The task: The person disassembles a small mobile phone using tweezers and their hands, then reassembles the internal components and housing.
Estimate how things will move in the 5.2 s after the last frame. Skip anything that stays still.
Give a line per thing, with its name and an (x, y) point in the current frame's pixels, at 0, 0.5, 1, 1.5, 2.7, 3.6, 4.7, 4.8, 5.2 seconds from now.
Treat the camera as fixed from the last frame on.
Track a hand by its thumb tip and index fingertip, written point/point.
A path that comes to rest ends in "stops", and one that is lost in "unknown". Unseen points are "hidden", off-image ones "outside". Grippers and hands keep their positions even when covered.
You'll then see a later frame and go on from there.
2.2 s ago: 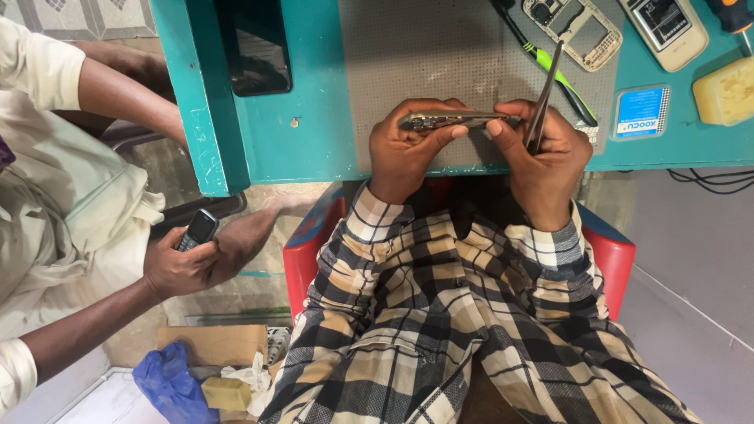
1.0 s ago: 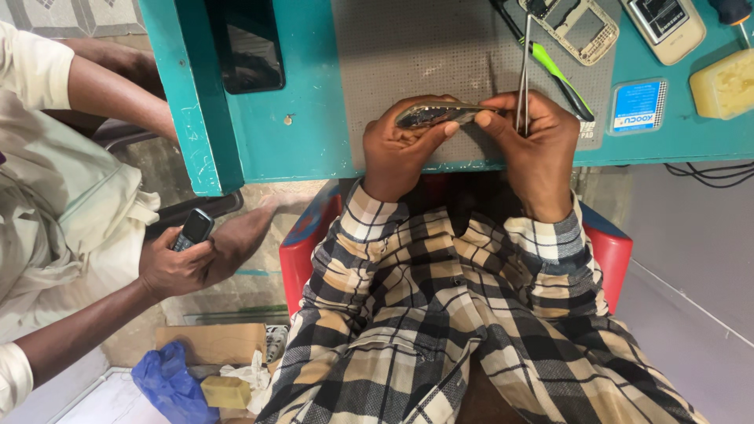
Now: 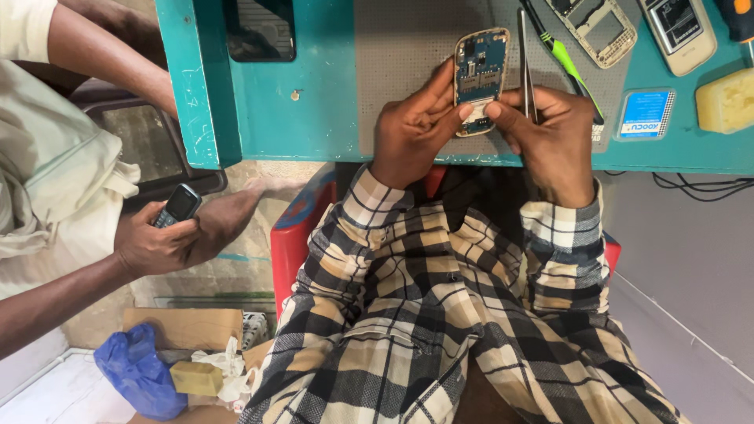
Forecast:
phone body with blue circuit board: (481, 81) (489, 77) (493, 82) (492, 80) (491, 72) (484, 79) (478, 66) (468, 67) (457, 53)
metal tweezers: (525, 66) (541, 62) (543, 70) (539, 60) (566, 63) (522, 113) (474, 100) (509, 107) (632, 77)
left hand: (468, 112)/(453, 55) (465, 108)/(461, 54) (473, 121)/(483, 77) (473, 126)/(476, 76) (474, 128)/(483, 69) (465, 126)/(477, 79) (463, 118)/(470, 80) (461, 105)/(469, 71) (455, 89)/(461, 61)
right hand: (489, 106)/(488, 102) (494, 101)/(497, 96) (496, 105)/(498, 98) (494, 104)/(497, 98) (503, 95)/(517, 89) (487, 113)/(495, 99) (475, 121)/(486, 96) (480, 124)/(497, 98) (625, 104)/(588, 93)

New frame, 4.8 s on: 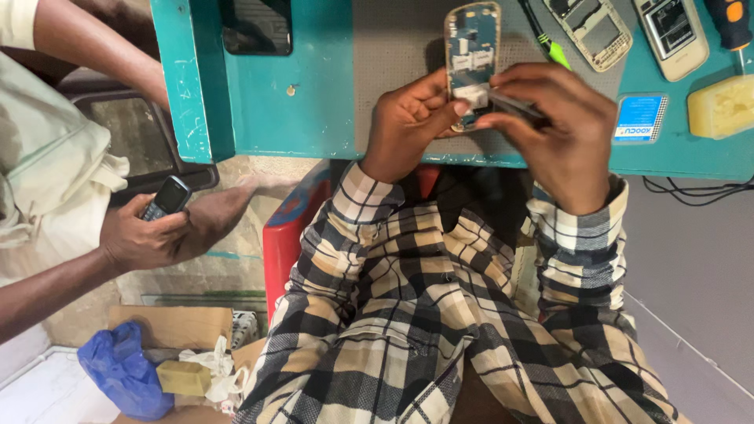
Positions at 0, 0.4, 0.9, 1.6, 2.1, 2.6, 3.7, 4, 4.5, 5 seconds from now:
phone body with blue circuit board: (472, 65) (461, 51) (487, 63) (526, 86) (536, 100) (512, 82) (519, 88) (499, 93) (489, 97) (487, 106)
metal tweezers: (514, 106) (634, 80) (630, 70) (616, 88) (600, 112) (628, 141) (591, 145) (621, 101) (630, 41) (579, 22)
left hand: (464, 103)/(473, 69) (459, 87)/(464, 59) (463, 98)/(462, 44) (470, 119)/(496, 40) (498, 113)/(488, 80) (480, 105)/(472, 80) (478, 105)/(483, 83) (477, 103)/(481, 81) (481, 108)/(484, 84) (488, 118)/(491, 96)
right hand: (484, 122)/(502, 97) (628, 106)/(589, 95) (612, 67)/(607, 62) (498, 106)/(568, 102) (522, 110)/(559, 98) (551, 122)/(601, 126) (514, 117)/(572, 105) (518, 100)/(577, 79) (532, 77)/(574, 48) (535, 51)/(553, 20)

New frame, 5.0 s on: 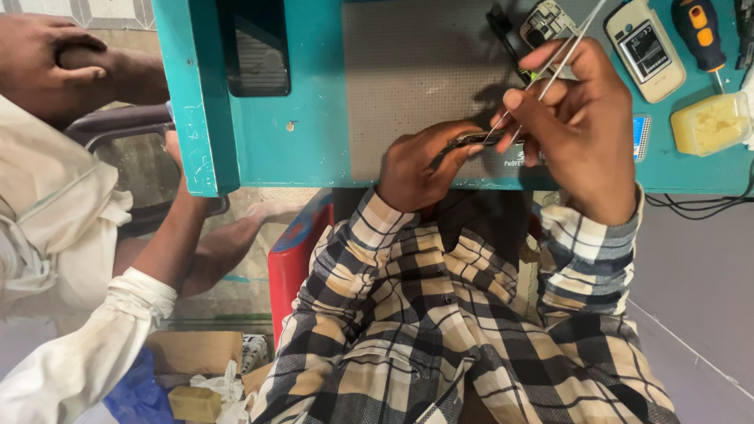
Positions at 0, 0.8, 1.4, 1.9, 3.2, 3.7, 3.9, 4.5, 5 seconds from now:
metal tweezers: (551, 66) (615, 135) (607, 135) (607, 85) (542, 71) (559, 71) (557, 74) (620, 107) (615, 131)
right hand: (513, 92)/(528, 64) (524, 137)/(568, 120) (515, 133)/(558, 125) (514, 122)/(550, 95) (498, 109)/(507, 78) (503, 108)/(511, 86) (504, 103)/(513, 83) (520, 136)/(538, 110) (506, 134)/(532, 126)

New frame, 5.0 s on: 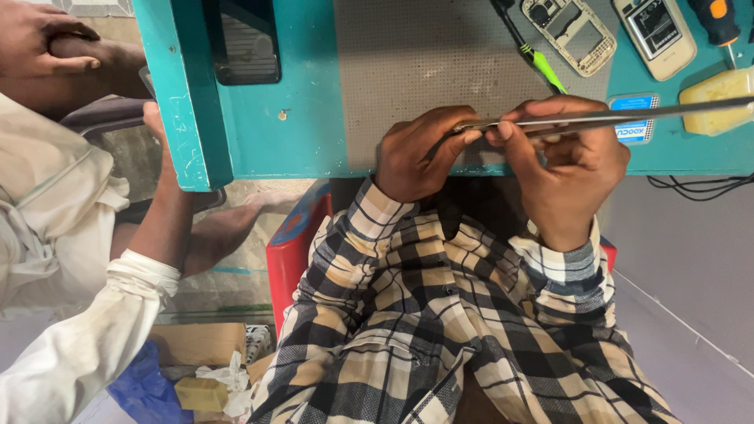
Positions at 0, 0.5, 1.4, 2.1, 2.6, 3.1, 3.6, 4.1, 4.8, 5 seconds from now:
metal tweezers: (622, 115) (607, 146) (622, 124) (618, 73) (572, 70) (617, 119) (613, 128) (616, 74) (614, 130) (604, 149)
right hand: (506, 121)/(534, 112) (500, 123)/(527, 115) (507, 121)/(535, 115) (505, 113)/(529, 99) (507, 106)/(525, 85) (500, 117)/(529, 111) (493, 120)/(525, 114) (501, 111)/(528, 97) (494, 121)/(524, 115) (490, 122)/(523, 116)

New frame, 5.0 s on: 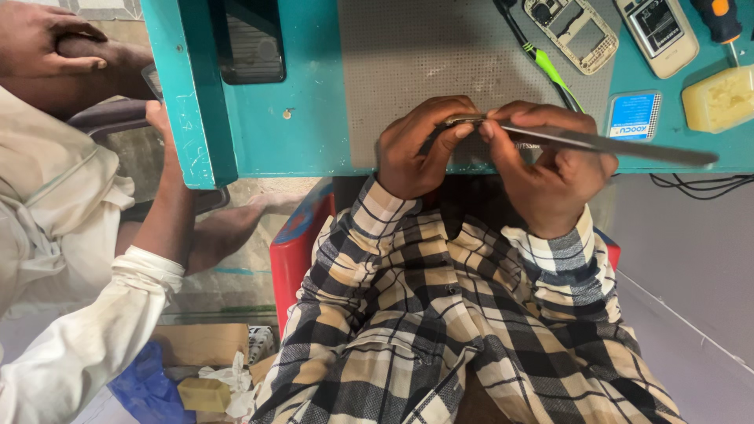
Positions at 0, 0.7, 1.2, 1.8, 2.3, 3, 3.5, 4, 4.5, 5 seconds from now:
phone body with blue circuit board: (467, 118) (466, 118) (466, 118) (466, 118) (465, 120) (465, 124) (470, 130) (481, 125) (467, 105) (475, 109)
metal tweezers: (603, 144) (601, 140) (612, 75) (554, 61) (543, 61) (545, 61) (547, 61) (597, 66) (559, 101) (508, 27)
left hand: (469, 127)/(468, 111) (468, 127)/(467, 109) (469, 128)/(466, 110) (471, 128)/(468, 110) (470, 128)/(466, 108) (473, 133)/(471, 115) (471, 126)/(466, 110) (471, 125)/(465, 105) (431, 111)/(429, 92) (439, 119)/(437, 99)
right hand: (490, 118)/(523, 112) (487, 118)/(520, 112) (496, 108)/(520, 93) (494, 99)/(512, 79) (493, 94)/(507, 68) (496, 95)/(509, 71) (496, 92)/(512, 79) (526, 89)/(547, 72) (530, 121)/(556, 98) (487, 145)/(559, 54)

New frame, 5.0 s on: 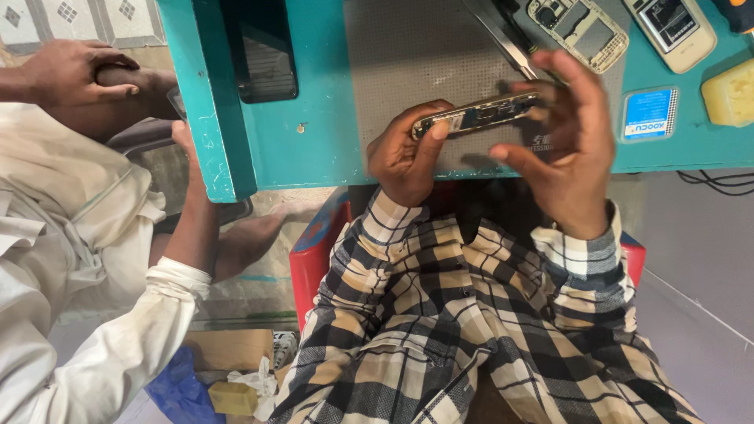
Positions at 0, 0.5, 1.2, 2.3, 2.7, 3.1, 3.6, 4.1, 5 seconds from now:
left hand: (441, 127)/(439, 107) (455, 127)/(456, 110) (454, 129)/(458, 110) (458, 128)/(467, 108) (453, 137)/(468, 116) (451, 138)/(466, 117) (450, 137)/(465, 116) (457, 123)/(456, 82) (459, 121)/(460, 85)
right hand: (488, 150)/(555, 60) (477, 115)/(522, 101) (473, 116)/(525, 95) (481, 119)/(534, 107) (484, 123)/(538, 113) (486, 125)/(534, 116) (484, 121)/(533, 112) (491, 109)/(540, 102) (491, 109)/(540, 99)

